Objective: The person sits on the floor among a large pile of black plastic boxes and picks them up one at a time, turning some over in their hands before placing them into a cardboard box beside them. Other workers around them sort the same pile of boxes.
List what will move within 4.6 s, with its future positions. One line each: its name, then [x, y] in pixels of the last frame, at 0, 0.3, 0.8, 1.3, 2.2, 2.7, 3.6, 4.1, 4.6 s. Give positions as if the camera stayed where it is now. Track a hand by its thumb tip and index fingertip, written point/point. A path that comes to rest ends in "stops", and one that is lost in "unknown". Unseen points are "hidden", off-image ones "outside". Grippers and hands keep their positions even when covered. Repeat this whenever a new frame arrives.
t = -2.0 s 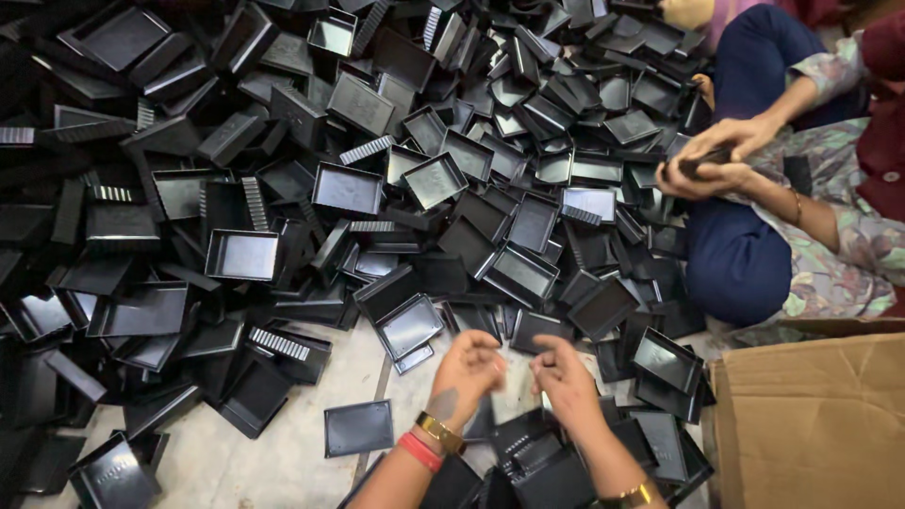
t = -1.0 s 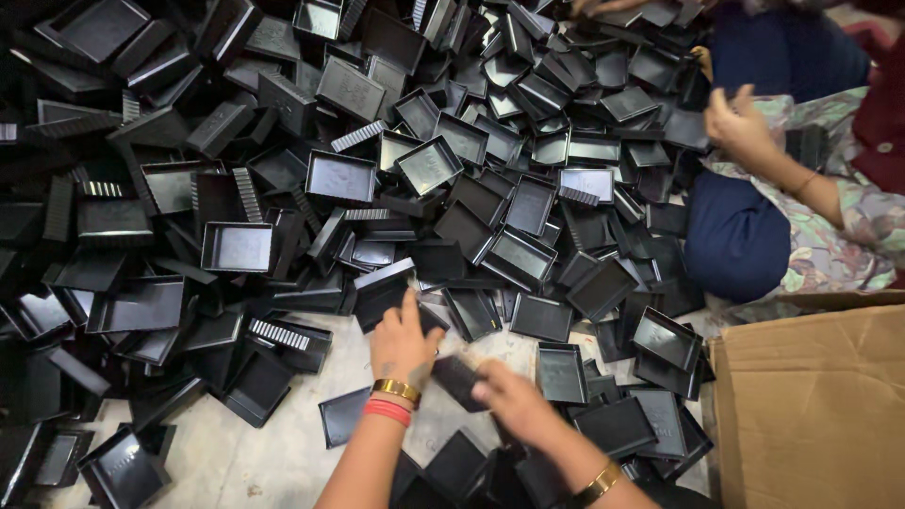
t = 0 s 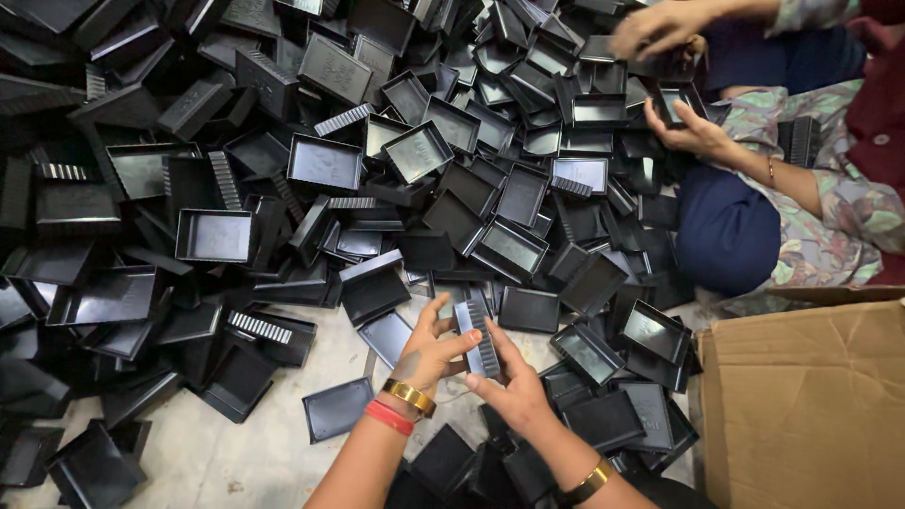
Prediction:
black ribbed plastic box half: [479, 341] [453, 376] [484, 433] [528, 447] [491, 476] [507, 504] hidden hidden hidden
black plastic box lid: [465, 341] [441, 380] [472, 436] [505, 471] [480, 485] [502, 508] hidden hidden hidden
black plastic box lid: [386, 338] [386, 338] [386, 338] [386, 338] [386, 338] [386, 338] [436, 381] [455, 411] [465, 335]
black ribbed plastic box half: [587, 353] [587, 353] [587, 353] [587, 353] [587, 353] [587, 353] [597, 408] [593, 437] [534, 354]
left hand: [473, 335]/[446, 296] [449, 370]/[437, 333] [470, 398]/[454, 362] [511, 464]/[491, 401] [486, 462]/[467, 418] [500, 471]/[466, 456] [430, 387]/[435, 353] [474, 410]/[450, 381] [490, 369]/[456, 316]
right hand: [471, 379]/[489, 320] [451, 412]/[458, 356] [471, 454]/[484, 398] [546, 459]/[529, 422] outside/[502, 463] outside/[512, 479] [580, 414]/[594, 393] [590, 411]/[604, 369] [539, 343]/[525, 320]

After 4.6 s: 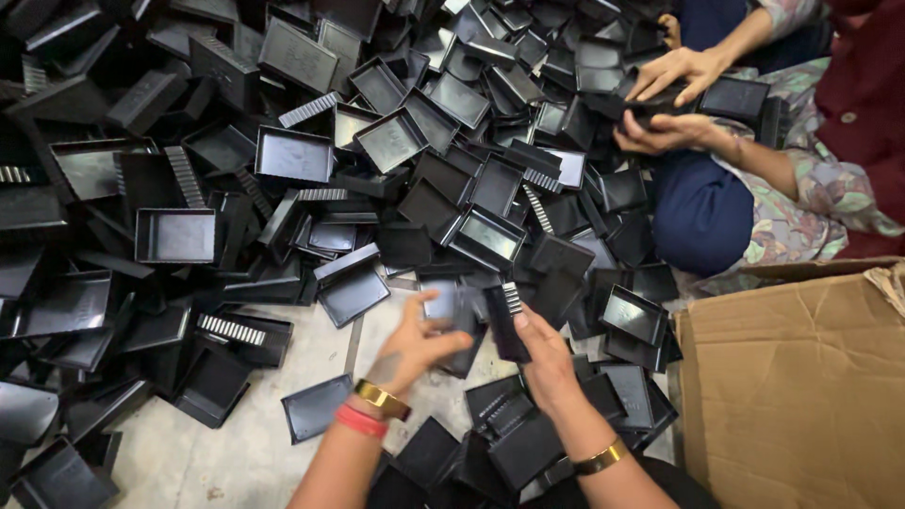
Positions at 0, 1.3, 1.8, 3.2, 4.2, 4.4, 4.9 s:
black plastic box lid: [444, 311] [435, 362] hidden hidden hidden hidden hidden
black ribbed plastic box half: [508, 321] [436, 363] hidden hidden hidden hidden hidden
black plastic box lid: hidden hidden [399, 363] hidden [370, 342] [377, 350] [358, 411]
black ribbed plastic box half: hidden [483, 365] [483, 365] [426, 324] [378, 338] [392, 338] [365, 406]
left hand: [463, 337]/[430, 288] [388, 336]/[380, 317] [404, 375]/[413, 360] [362, 376]/[381, 325] [381, 351]/[347, 303] [381, 354]/[356, 306] [353, 361]/[338, 342]
right hand: [512, 309]/[499, 289] [447, 370]/[449, 371] [514, 359]/[506, 327] [434, 318]/[451, 287] [383, 354]/[385, 314] [396, 344]/[396, 309] [363, 402]/[364, 374]

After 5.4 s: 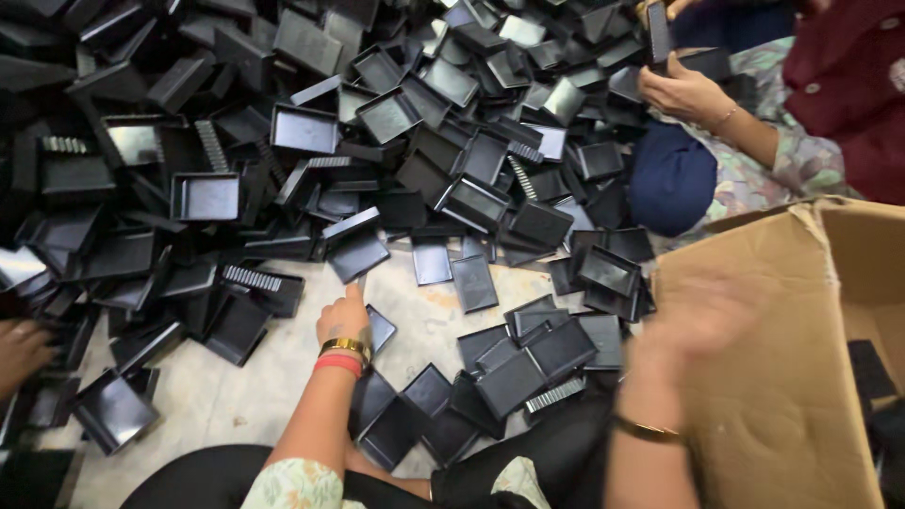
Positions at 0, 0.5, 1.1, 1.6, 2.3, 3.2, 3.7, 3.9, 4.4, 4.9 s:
black plastic box lid: [373, 329] [372, 233] [413, 300] [441, 294] [660, 259] hidden hidden hidden hidden hidden
black ribbed plastic box half: [532, 320] [459, 224] [480, 248] [441, 262] [639, 278] hidden hidden hidden hidden hidden
black plastic box lid: hidden hidden hidden hidden hidden [350, 310] [350, 310] [352, 325] [413, 314] [426, 336]
black ribbed plastic box half: hidden hidden hidden hidden hidden [525, 318] [486, 252] [483, 276] [445, 322] [440, 334]
left hand: [360, 293]/[356, 281] [351, 196]/[346, 165] [415, 306]/[407, 261] [445, 263]/[410, 247] [278, 272]/[214, 276] [410, 378]/[434, 341] [332, 295]/[319, 233] [318, 293]/[309, 258] [431, 317]/[415, 276] [434, 348]/[427, 290]
right hand: [711, 275]/[711, 262] [460, 200]/[472, 193] [461, 252]/[482, 207] [425, 282]/[430, 233] [622, 309]/[614, 307] [485, 350]/[487, 302] [463, 255]/[473, 239] [466, 278]/[484, 241] [427, 331]/[424, 294] [431, 339]/[420, 305]

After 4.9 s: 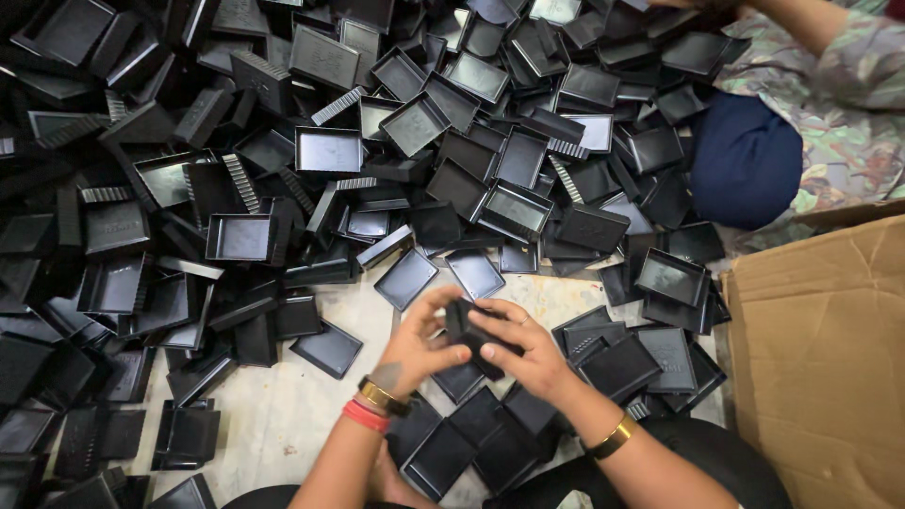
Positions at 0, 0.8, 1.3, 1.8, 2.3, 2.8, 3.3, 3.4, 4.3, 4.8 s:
black plastic box lid: [406, 279] [406, 279] [406, 279] [406, 279] [414, 312] [467, 334] [478, 345] [492, 342] [480, 375] hidden
black ribbed plastic box half: hidden hidden [466, 339] [499, 346] [529, 321] [483, 351] [487, 361] [497, 357] [481, 399] hidden
black plastic box lid: [491, 337] [491, 337] [491, 337] [491, 337] [491, 337] [491, 337] [491, 337] [491, 337] [491, 337] [484, 402]
left hand: [475, 352]/[463, 285] [457, 409]/[482, 393] [451, 331]/[429, 308] [417, 335]/[381, 297] [453, 342]/[423, 281] [462, 351]/[417, 285] [466, 365]/[433, 304] [466, 367]/[434, 303] [457, 357]/[442, 332] [464, 449]/[481, 386]
right hand: [470, 344]/[454, 304] outside [442, 396]/[484, 285] [495, 376]/[493, 324] [511, 340]/[531, 288] [492, 356]/[479, 322] [500, 368]/[485, 338] [503, 367]/[488, 336] [496, 392]/[495, 368] [654, 393]/[658, 382]

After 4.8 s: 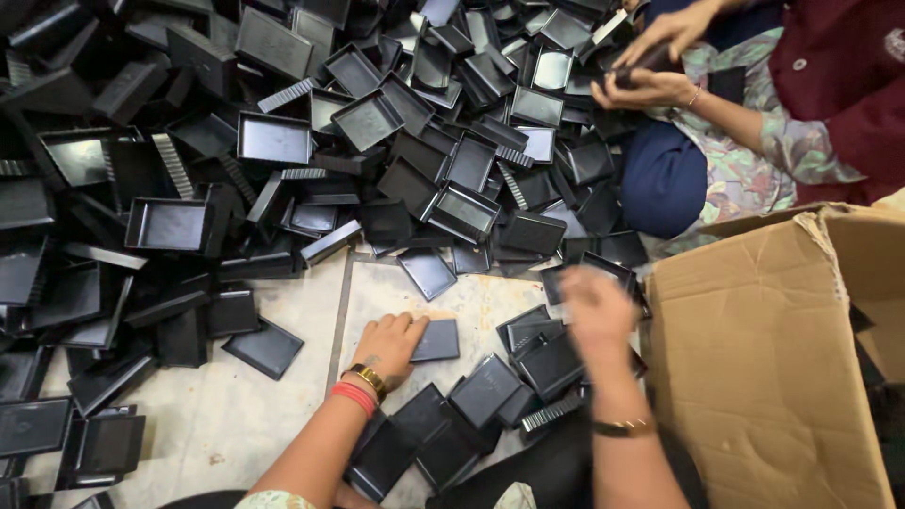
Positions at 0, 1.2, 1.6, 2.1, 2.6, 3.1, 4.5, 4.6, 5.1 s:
black plastic box lid: [434, 339] [454, 292] [470, 273] [446, 278] [740, 262] hidden hidden hidden hidden
black ribbed plastic box half: hidden [440, 301] [423, 285] [438, 291] [740, 269] hidden hidden hidden hidden
black ribbed plastic box half: hidden hidden hidden hidden hidden [396, 297] [454, 289] [475, 302] [449, 273]
black plastic box lid: hidden [515, 277] [515, 277] [515, 277] [515, 277] [515, 282] [506, 323] [516, 316] [459, 284]
left hand: [417, 363]/[434, 307] [435, 289]/[433, 254] [415, 277]/[410, 240] [440, 280]/[431, 247] [484, 351]/[466, 297] [424, 321]/[379, 254] [441, 259]/[456, 258] [471, 271]/[467, 258] [443, 254]/[431, 233]
right hand: [580, 281]/[583, 276] [438, 309]/[448, 262] [468, 281]/[461, 256] [440, 306]/[443, 256] [744, 288]/[743, 274] [509, 264]/[524, 235] [517, 214]/[493, 252] [531, 227]/[500, 249] [452, 272]/[454, 240]

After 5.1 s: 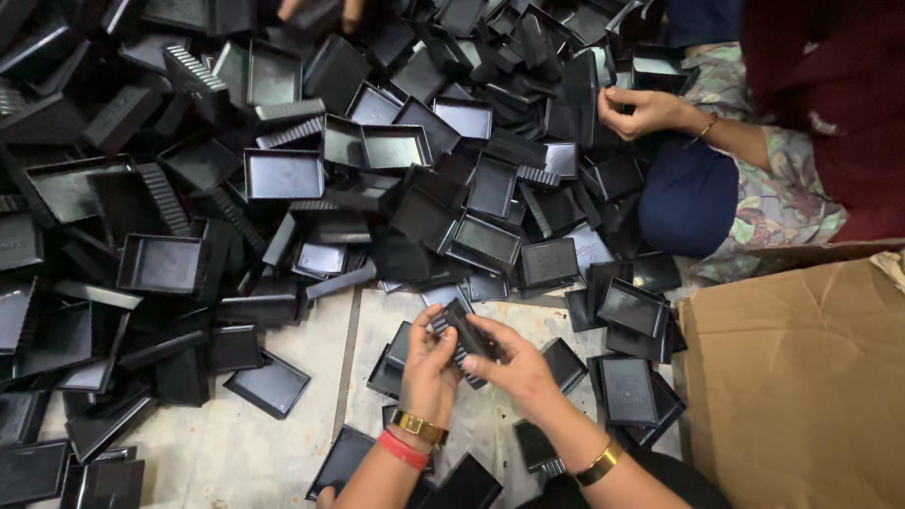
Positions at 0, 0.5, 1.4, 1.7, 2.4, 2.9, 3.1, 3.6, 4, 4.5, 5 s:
black ribbed plastic box half: [455, 344] [465, 337] [489, 337] [742, 352] hidden hidden hidden hidden hidden hidden hidden
black plastic box lid: [470, 334] [475, 331] [496, 335] [760, 343] hidden hidden hidden hidden hidden hidden hidden
black ribbed plastic box half: hidden hidden hidden hidden [403, 481] [333, 398] [328, 376] [418, 386] [401, 369] [404, 375] [387, 373]
black plastic box lid: hidden hidden hidden hidden [546, 472] [413, 407] [411, 372] [440, 359] [421, 359] [423, 378] [449, 352]
left hand: [448, 321]/[436, 292] [464, 330]/[444, 287] [501, 359]/[476, 314] [440, 358]/[441, 328] [399, 494]/[408, 427] [313, 351]/[325, 332] [304, 333]/[308, 309] [411, 372]/[401, 323] [395, 360]/[387, 321] [410, 373]/[400, 327] [394, 359]/[370, 318]
right hand: [458, 347]/[461, 303] [465, 369]/[466, 305] [504, 279]/[488, 289] [695, 301]/[676, 297] [562, 447]/[563, 415] [391, 404]/[384, 372] [405, 410]/[385, 374] [451, 349]/[436, 321] [429, 358]/[414, 340] [416, 394]/[411, 344] [428, 375]/[440, 322]

